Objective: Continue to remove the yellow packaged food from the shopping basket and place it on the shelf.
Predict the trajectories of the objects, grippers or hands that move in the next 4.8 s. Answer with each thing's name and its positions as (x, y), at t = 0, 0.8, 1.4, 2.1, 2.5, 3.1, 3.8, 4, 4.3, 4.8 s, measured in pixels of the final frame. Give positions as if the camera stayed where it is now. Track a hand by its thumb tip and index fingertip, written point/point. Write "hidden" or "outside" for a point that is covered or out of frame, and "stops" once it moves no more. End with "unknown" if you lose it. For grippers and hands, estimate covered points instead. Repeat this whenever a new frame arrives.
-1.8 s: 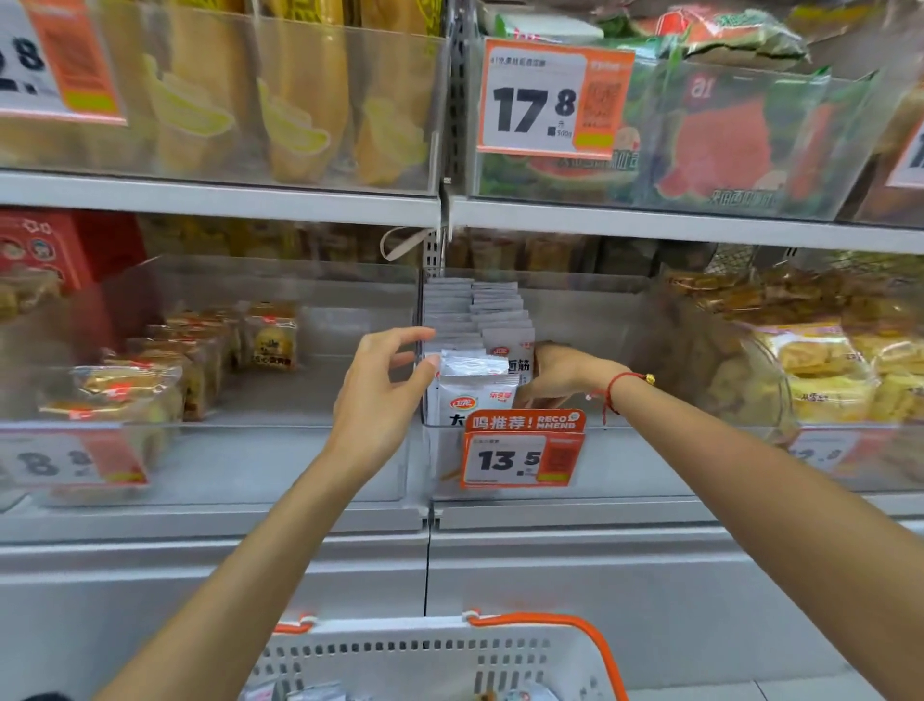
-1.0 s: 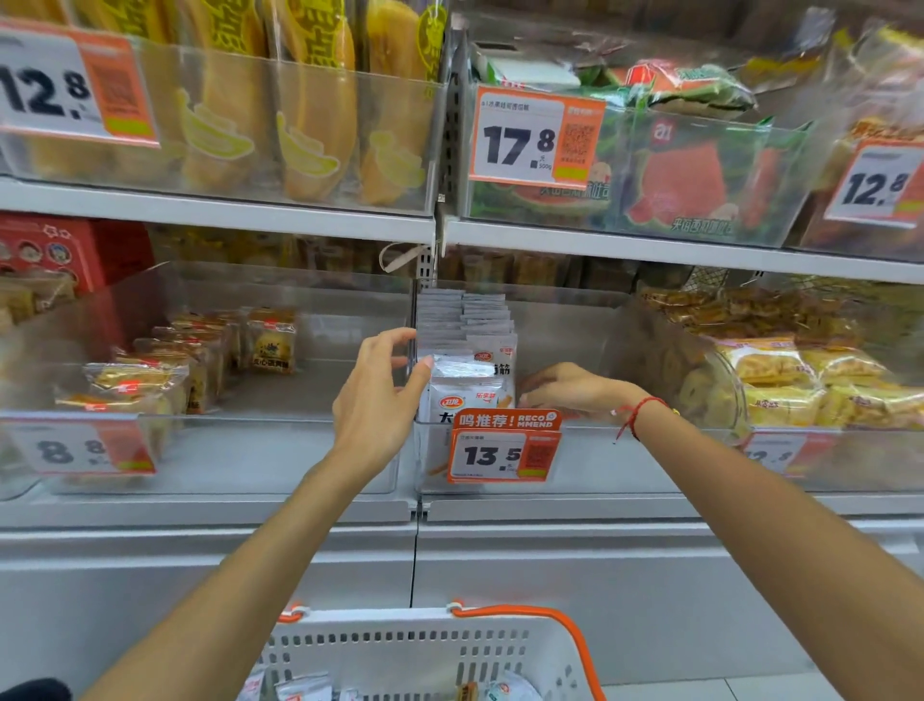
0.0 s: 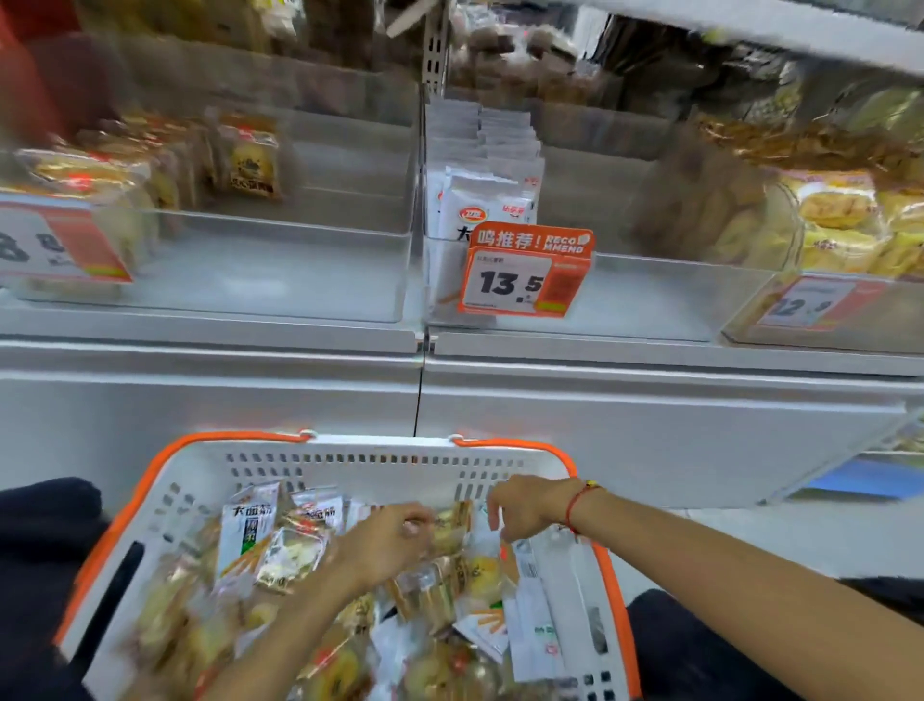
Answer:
white spicy gluten strip packet: (534, 624) (538, 618) (533, 452) (638, 181) (545, 178) (519, 194) hidden hidden hidden hidden
left hand: (435, 529)/(443, 524) (457, 612)/(476, 574) (498, 453)/(488, 462) (438, 153)/(436, 131) (426, 155)/(418, 131) (423, 155)/(418, 133) (414, 190)/(407, 150) (409, 302)/(414, 298) (423, 500)/(430, 488) (425, 557)/(454, 535)
right hand: (501, 531)/(494, 521) (524, 590)/(523, 570) (528, 431)/(505, 420) (630, 188)/(619, 190) (544, 204)/(546, 205) (505, 240)/(513, 223) (573, 205)/(573, 203) (503, 375)/(496, 379) (475, 493)/(469, 500) (460, 519)/(476, 552)

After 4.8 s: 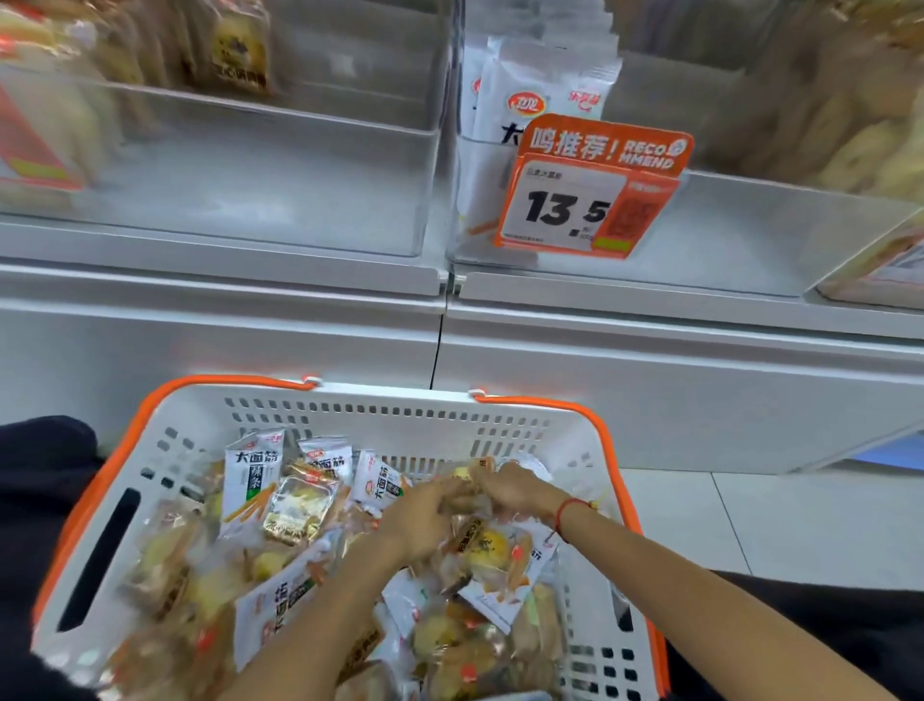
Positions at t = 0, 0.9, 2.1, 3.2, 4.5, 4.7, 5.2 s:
yellow pastry in clear wrapper: (462, 489) (356, 341) (225, 46) (220, 51) stops
yellow pastry in clear wrapper: (491, 552) (491, 552) hidden hidden (468, 506) (454, 484) (337, 364)
left hand: (439, 510)/(470, 489) (342, 359)/(357, 339) (64, 27)/(85, 5) outside (446, 497)/(443, 511) (438, 478)/(439, 494) (309, 414)/(348, 396)
right hand: (477, 473)/(493, 510) (387, 321)/(385, 327) (227, 65)/(253, 63) (216, 9)/outside (503, 532)/(461, 477) (491, 510)/(442, 455) (372, 345)/(352, 195)

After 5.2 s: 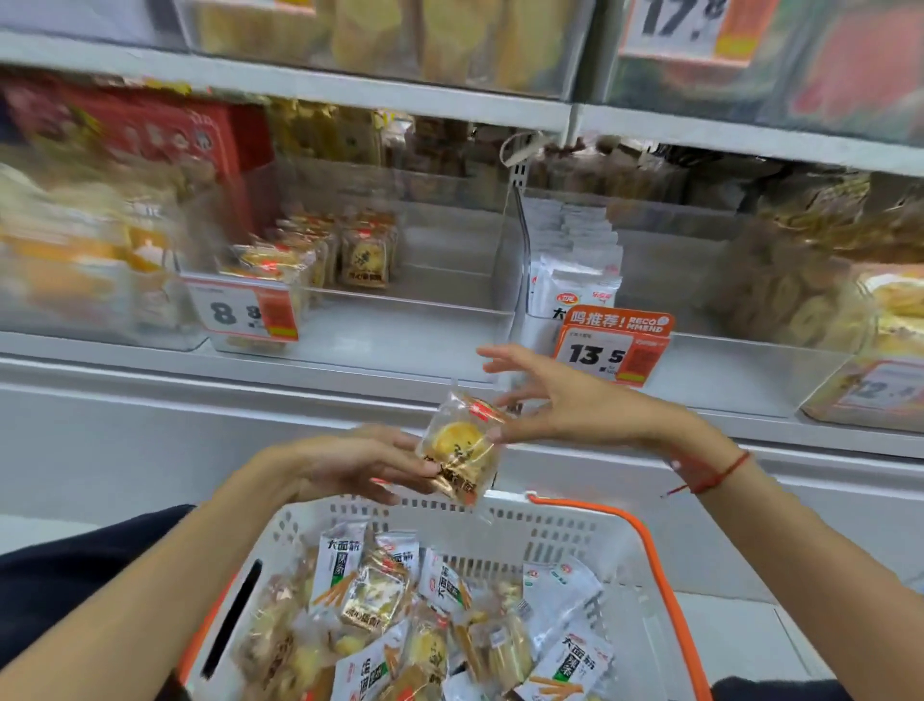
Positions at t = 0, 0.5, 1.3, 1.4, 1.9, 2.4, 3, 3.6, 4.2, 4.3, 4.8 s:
yellow pastry in clear wrapper: (462, 448) (390, 259) (369, 273) (365, 272) stops
yellow pastry in clear wrapper: (507, 650) (507, 650) (507, 650) (507, 650) (507, 650) (507, 650) (507, 650) (488, 607) (414, 460) (406, 417) (366, 264)
left hand: (449, 477)/(453, 477) (366, 271)/(382, 271) (262, 248)/(286, 254) (266, 250)/(286, 255) (265, 253)/(286, 259) (365, 308)/(364, 317) (411, 583)/(413, 578) (461, 597)/(464, 587) (402, 467)/(405, 467) (397, 423)/(402, 429) (364, 269)/(382, 281)
right hand: (482, 438)/(467, 350) (389, 254)/(398, 248) (369, 267)/(379, 267) (355, 264)/(375, 258) (369, 272)/(373, 273) (406, 338)/(402, 333) (507, 634)/(494, 594) (494, 591)/(473, 577) (447, 438)/(424, 458) (429, 430)/(421, 416) (387, 253)/(409, 251)

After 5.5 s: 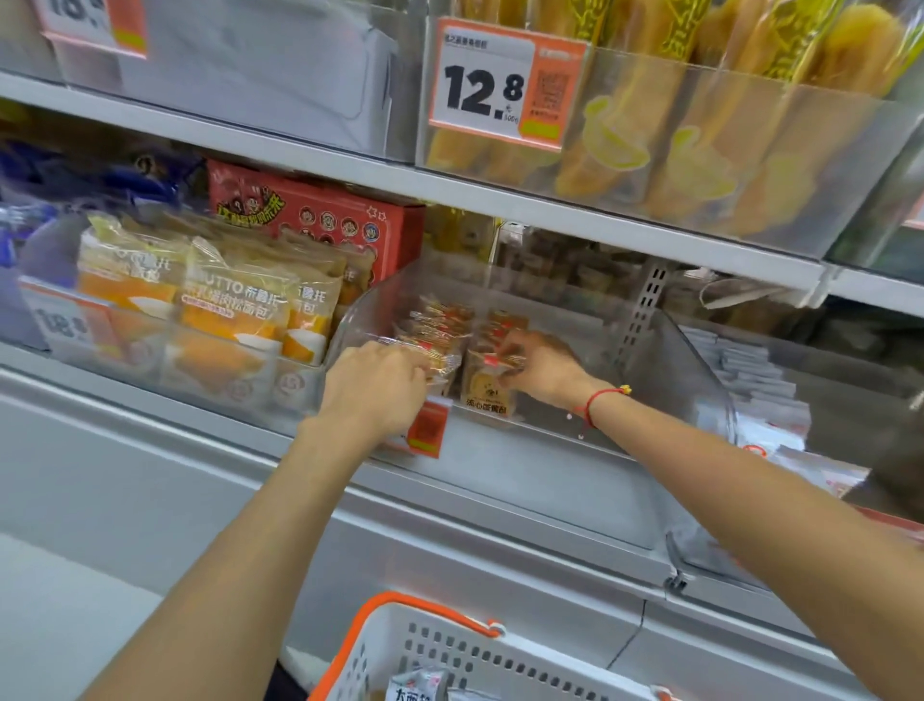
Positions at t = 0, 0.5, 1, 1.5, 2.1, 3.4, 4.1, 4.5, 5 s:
yellow pastry in clear wrapper: outside outside outside outside outside (556, 401) (475, 396) stops
left hand: (413, 359)/(426, 369) (414, 356)/(431, 365) (415, 353)/(431, 347) (473, 498)/(468, 493) outside (495, 384)/(498, 372) (421, 372)/(421, 384) (413, 379)/(426, 373) (442, 386)/(448, 373)
right hand: (494, 381)/(498, 355) (492, 375)/(502, 347) (487, 374)/(479, 344) (523, 459)/(534, 460) outside (579, 404)/(591, 387) (491, 373)/(500, 376) (477, 380)/(475, 354) (504, 386)/(499, 362)

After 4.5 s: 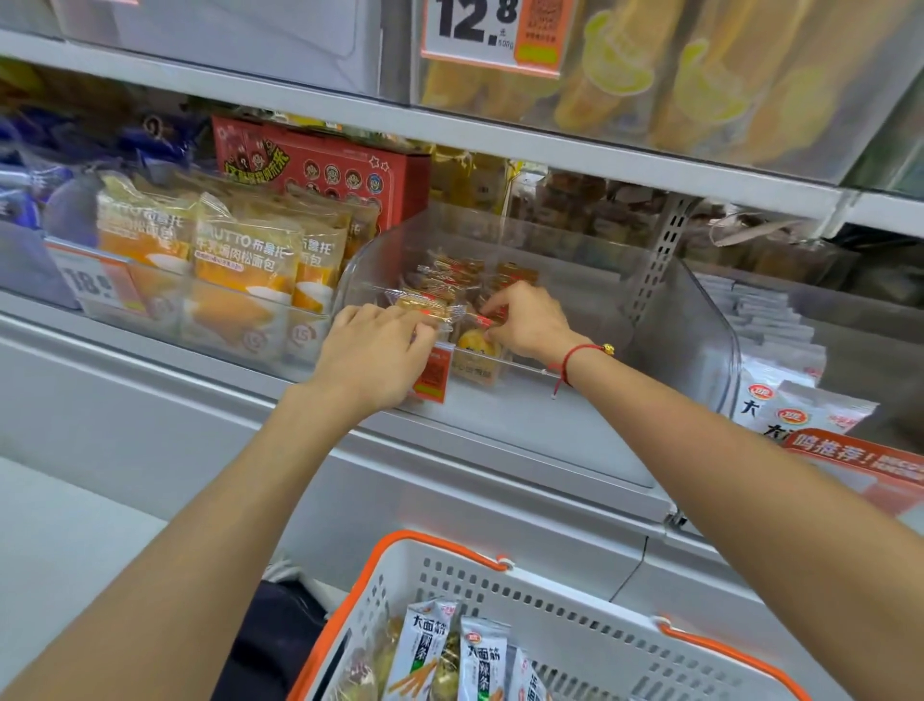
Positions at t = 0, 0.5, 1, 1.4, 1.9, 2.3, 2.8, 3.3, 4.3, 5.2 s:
yellow pastry in clear wrapper: hidden hidden outside outside outside outside (539, 616) (563, 416) (472, 363) (480, 372)
left hand: (414, 324)/(431, 322) (442, 330)/(449, 318) (428, 557)/(425, 558) outside outside outside/(435, 681) (538, 600)/(532, 581) (548, 403)/(547, 416) (423, 321)/(421, 351) (480, 438)/(482, 435)
right hand: (483, 330)/(480, 306) (504, 330)/(500, 307) (503, 587)/(489, 592) outside outside outside (561, 568)/(544, 570) (576, 415)/(584, 378) (484, 352)/(468, 329) (533, 471)/(524, 463)

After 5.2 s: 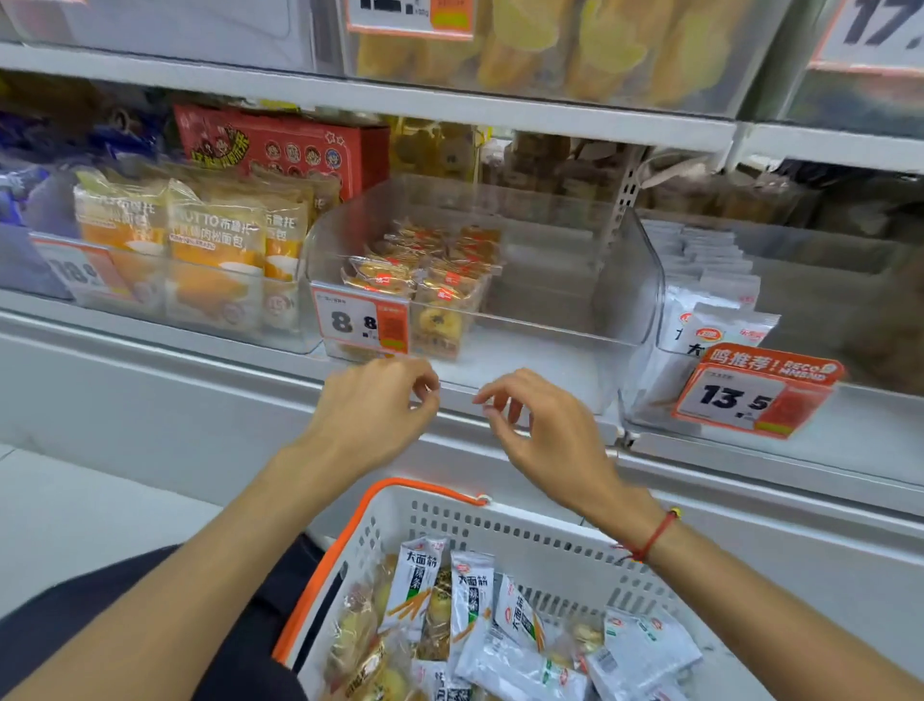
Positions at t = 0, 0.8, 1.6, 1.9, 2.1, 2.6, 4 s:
yellow pastry in clear wrapper: hidden outside (487, 442) (463, 255) (449, 257) (435, 331) (440, 335)
left hand: (436, 380)/(441, 378) (402, 680)/(399, 648) (471, 431)/(484, 423) (427, 282)/(429, 251) (369, 277)/(384, 282) (369, 288)/(367, 311) (433, 372)/(433, 380)
right hand: (487, 405)/(477, 398) outside (491, 410)/(487, 405) (474, 237)/(464, 223) (458, 238)/(450, 231) (435, 305)/(448, 300) (504, 424)/(490, 424)

